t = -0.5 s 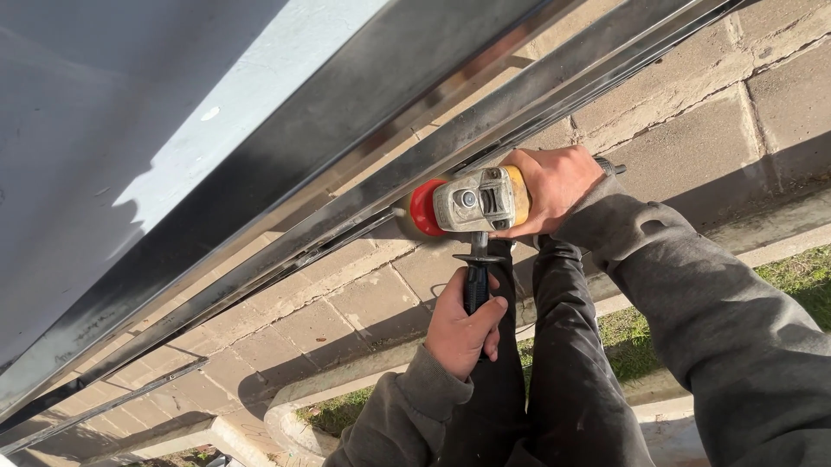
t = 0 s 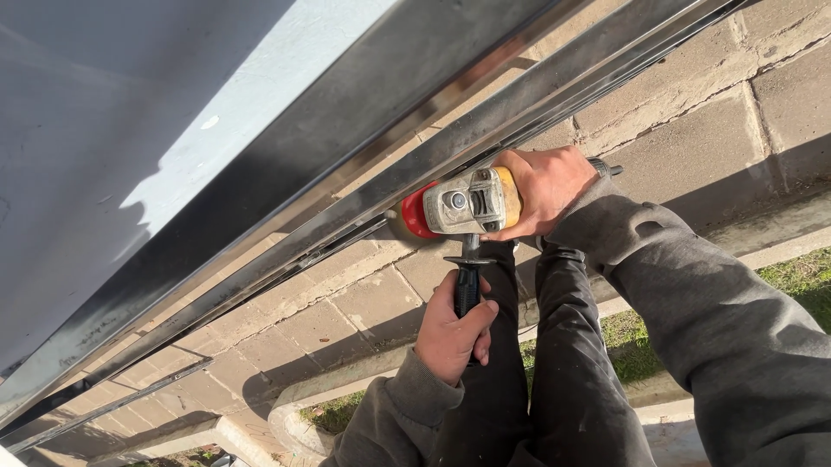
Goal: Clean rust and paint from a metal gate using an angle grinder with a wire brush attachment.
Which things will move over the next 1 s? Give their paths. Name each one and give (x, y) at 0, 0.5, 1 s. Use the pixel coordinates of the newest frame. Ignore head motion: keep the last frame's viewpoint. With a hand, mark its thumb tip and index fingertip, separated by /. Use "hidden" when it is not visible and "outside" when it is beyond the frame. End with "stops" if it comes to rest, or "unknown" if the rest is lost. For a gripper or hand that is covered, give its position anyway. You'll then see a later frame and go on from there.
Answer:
yellow angle grinder with red wire brush: (470, 202) (464, 205) (482, 226)
left hand: (493, 303)/(485, 291) (490, 310)/(479, 296) (490, 330)/(484, 315)
right hand: (484, 233)/(500, 168) (478, 236)/(495, 175) (490, 257)/(508, 195)

